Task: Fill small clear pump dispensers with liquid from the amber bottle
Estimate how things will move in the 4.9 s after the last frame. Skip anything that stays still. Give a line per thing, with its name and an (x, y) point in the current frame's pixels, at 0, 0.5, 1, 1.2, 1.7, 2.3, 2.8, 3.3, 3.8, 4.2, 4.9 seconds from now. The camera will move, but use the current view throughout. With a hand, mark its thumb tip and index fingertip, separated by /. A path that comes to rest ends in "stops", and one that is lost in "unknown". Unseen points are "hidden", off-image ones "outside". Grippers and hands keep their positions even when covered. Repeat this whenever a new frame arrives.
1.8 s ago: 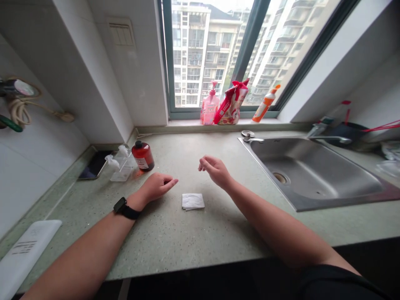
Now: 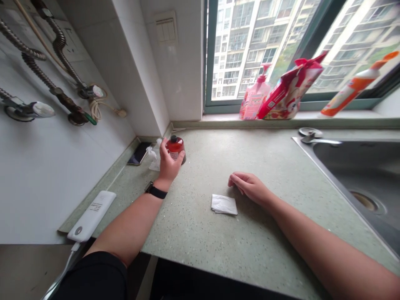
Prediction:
amber bottle: (176, 150) (191, 155) (211, 166) (218, 164) (220, 167) (222, 168) stops
black bottle cap: (174, 138) (190, 143) (213, 152) (220, 151) (222, 155) (225, 156) (226, 155) (224, 156) (225, 156) (247, 140) (256, 157)
left hand: (182, 153)/(166, 138) (196, 161)/(185, 145) (216, 175)/(209, 150) (226, 172)/(217, 151) (231, 175)/(220, 156) stops
right hand: (228, 176)/(230, 188) (229, 170)/(228, 174) (233, 166)/(231, 166) (240, 161)/(238, 160) (217, 155)/(223, 145) (220, 158)/(220, 156) (230, 155)/(229, 152) (226, 159)/(226, 148) (221, 160)/(215, 155) (243, 141)/(234, 138) (263, 163)/(263, 158)

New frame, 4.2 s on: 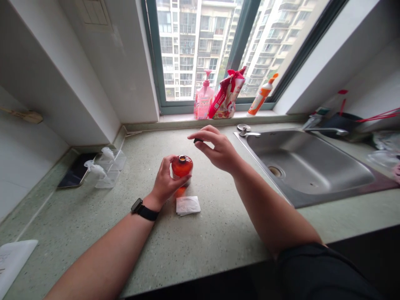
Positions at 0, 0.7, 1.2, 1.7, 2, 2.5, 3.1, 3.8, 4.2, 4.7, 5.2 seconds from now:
amber bottle: (182, 171) (186, 169) (184, 167) (183, 167) (182, 167) (197, 154) (193, 160) stops
black bottle cap: (198, 141) (210, 154) (215, 158) (215, 160) stops
clear dispenser bottle: (104, 178) (104, 178) (104, 178) (104, 178) (104, 178) (104, 178) (104, 178) (104, 178) (109, 179) (176, 178) (179, 179)
white pump head with tube: (94, 168) (94, 168) (94, 168) (94, 168) (94, 168) (94, 168) (94, 168) (94, 168) (101, 168) (179, 169) (183, 168)
left hand: (190, 176)/(178, 159) (190, 175)/(179, 157) (188, 171)/(176, 154) (189, 172)/(174, 156) (166, 165)/(170, 155) (167, 160)/(172, 158) (174, 164)/(171, 158) (109, 165)/(82, 170) (116, 178)/(98, 176) (181, 184)/(177, 171) (185, 186)/(180, 170)
right hand: (194, 142)/(187, 141) (216, 157)/(215, 153) (216, 162)/(210, 157) (197, 167)/(189, 145) (182, 174)/(176, 144) (198, 156)/(197, 135) (201, 143)/(203, 123) (211, 131)/(212, 115) (185, 158)/(181, 151) (178, 179)/(180, 170) (178, 174)/(180, 171)

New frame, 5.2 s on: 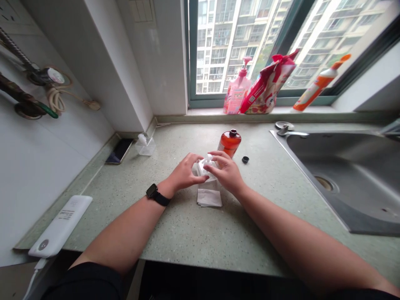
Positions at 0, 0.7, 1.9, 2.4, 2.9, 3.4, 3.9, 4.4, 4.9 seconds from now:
white pump head with tube: (208, 161) (208, 162) (208, 161) (207, 161) (208, 161) (209, 162) (209, 160) (214, 160) (227, 153)
right hand: (202, 166)/(205, 163) (202, 171)/(202, 162) (201, 169)/(201, 162) (201, 169)/(201, 163) (204, 169)/(205, 164) (207, 169)/(208, 163) (211, 166)/(211, 161) (205, 164)/(205, 156) (220, 158)/(226, 146)

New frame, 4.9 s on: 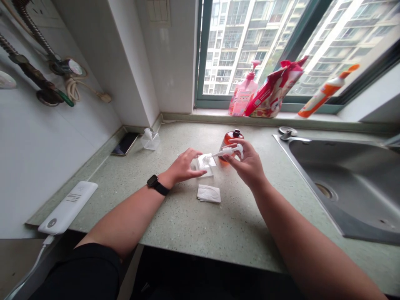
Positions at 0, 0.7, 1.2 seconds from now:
white pump head with tube: (230, 151) (229, 161) (271, 161)
right hand: (223, 155)/(229, 144) (224, 164)/(224, 161) (265, 163)/(266, 161)

